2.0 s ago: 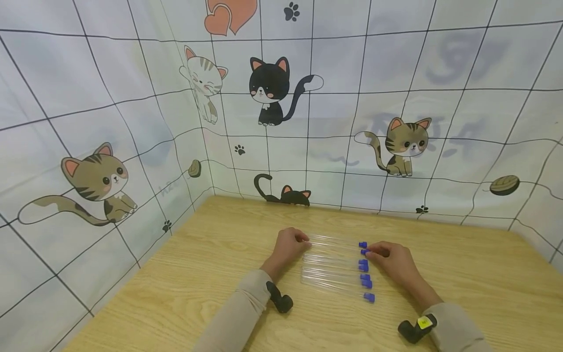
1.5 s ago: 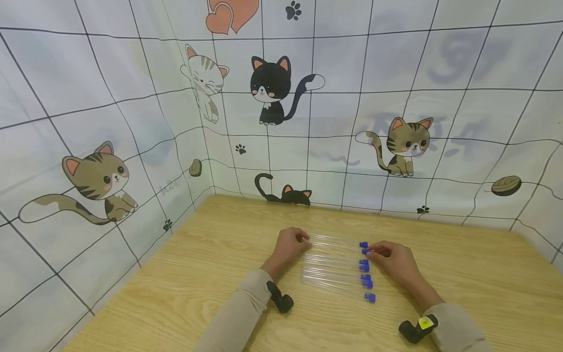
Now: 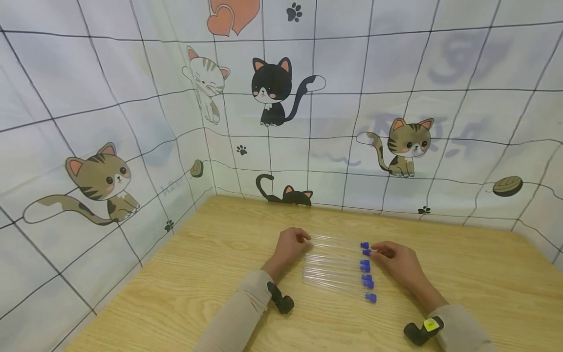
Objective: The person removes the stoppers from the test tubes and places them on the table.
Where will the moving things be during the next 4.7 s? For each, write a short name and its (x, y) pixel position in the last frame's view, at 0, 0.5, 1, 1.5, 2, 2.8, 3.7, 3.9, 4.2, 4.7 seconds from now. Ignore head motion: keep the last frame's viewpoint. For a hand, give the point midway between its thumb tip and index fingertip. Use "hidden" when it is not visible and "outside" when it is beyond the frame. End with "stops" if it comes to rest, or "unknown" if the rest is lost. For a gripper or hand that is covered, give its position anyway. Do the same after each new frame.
clear test tube: (334, 259) (334, 259) (334, 259) (334, 259) (335, 259) (335, 256) (339, 246) (340, 244) stops
blue stopper: (365, 263) (365, 263) (365, 263) (365, 263) (365, 263) (367, 258) (371, 250) stops
left hand: (314, 243) (314, 241) (307, 241) (309, 255) (310, 257) (311, 254) (314, 244) (316, 242) (317, 240) (320, 241)
right hand: (376, 251) (380, 251) (378, 257) (376, 260) (374, 263) (374, 260) (377, 253) (379, 250) (377, 245) (374, 249)

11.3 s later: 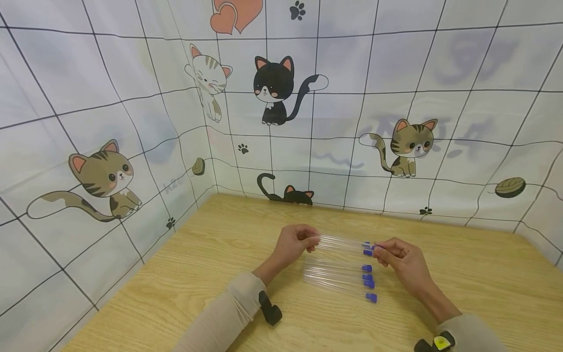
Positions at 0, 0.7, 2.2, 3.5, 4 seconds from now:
clear test tube: (345, 242) (345, 242) (318, 213) (334, 248) (337, 252)
blue stopper: (376, 247) (376, 249) (402, 236) (369, 261) (369, 261)
left hand: (323, 238) (324, 238) (297, 214) (312, 245) (314, 249)
right hand: (380, 249) (380, 252) (403, 240) (375, 259) (375, 261)

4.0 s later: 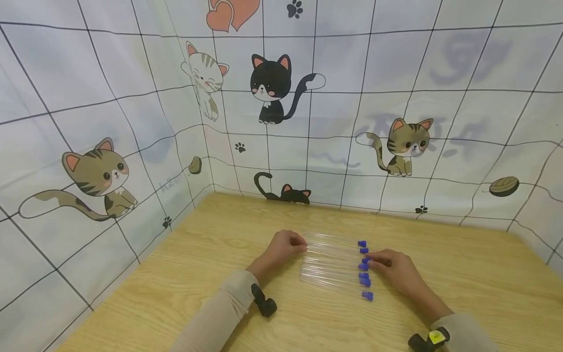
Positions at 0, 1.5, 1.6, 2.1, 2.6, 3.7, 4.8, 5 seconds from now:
clear test tube: (332, 261) (332, 261) (332, 261) (332, 261) (332, 261) (332, 261) (334, 255) (336, 250)
blue stopper: (363, 267) (363, 267) (363, 267) (363, 267) (363, 267) (363, 266) (365, 262) (368, 256)

